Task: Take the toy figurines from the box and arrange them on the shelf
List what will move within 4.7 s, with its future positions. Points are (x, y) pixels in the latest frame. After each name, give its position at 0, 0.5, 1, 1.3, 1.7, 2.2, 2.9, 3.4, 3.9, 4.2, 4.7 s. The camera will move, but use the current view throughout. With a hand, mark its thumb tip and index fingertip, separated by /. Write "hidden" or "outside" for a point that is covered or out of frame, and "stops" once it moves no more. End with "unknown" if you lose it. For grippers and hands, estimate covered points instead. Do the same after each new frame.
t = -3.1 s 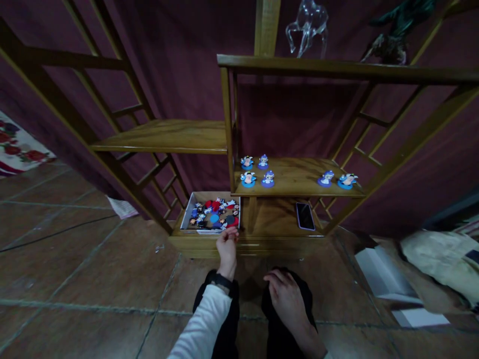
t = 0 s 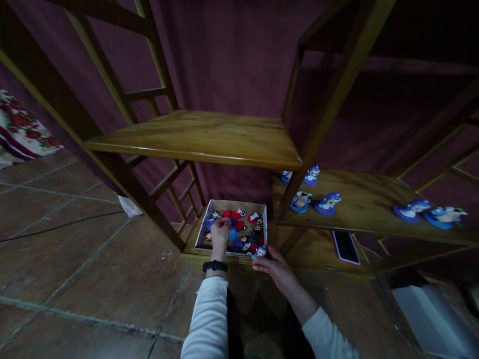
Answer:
purple and white duck figurine: (260, 252) (267, 256) (268, 256) (266, 255) (266, 251) (263, 249) (267, 248) (282, 276) (314, 319) (311, 322) (302, 314)
round purple figurine base: hidden hidden hidden hidden (239, 226) (239, 226) (237, 233) (266, 273) (284, 314) (293, 322) (289, 315)
left hand: (231, 222)/(229, 220) (254, 238)/(251, 229) (233, 223)/(229, 220) (240, 226)/(237, 222) (219, 224)/(218, 222) (230, 231)/(232, 229) (238, 236)/(235, 233) (264, 277)/(263, 271) (274, 302)/(283, 303) (289, 312)/(293, 314) (286, 306)/(290, 309)
right hand: (256, 260)/(256, 252) (261, 260)/(262, 253) (263, 261)/(263, 253) (261, 261)/(261, 252) (262, 257)/(263, 247) (260, 255)/(260, 245) (264, 252)/(264, 243) (285, 282)/(280, 266) (316, 330)/(309, 301) (309, 333)/(306, 307) (304, 325)/(301, 302)

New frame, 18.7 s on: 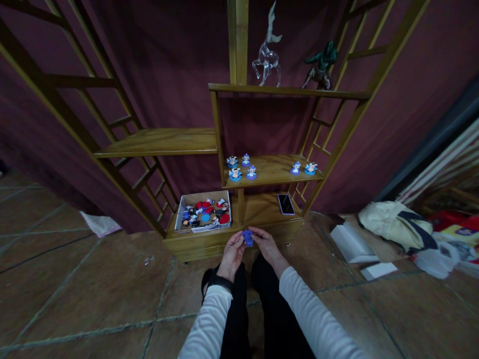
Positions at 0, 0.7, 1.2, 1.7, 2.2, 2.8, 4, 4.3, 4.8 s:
purple and white duck figurine: (249, 241) (249, 241) (248, 241) (245, 233) (245, 232) (246, 230) (248, 231) (248, 231) (250, 235)

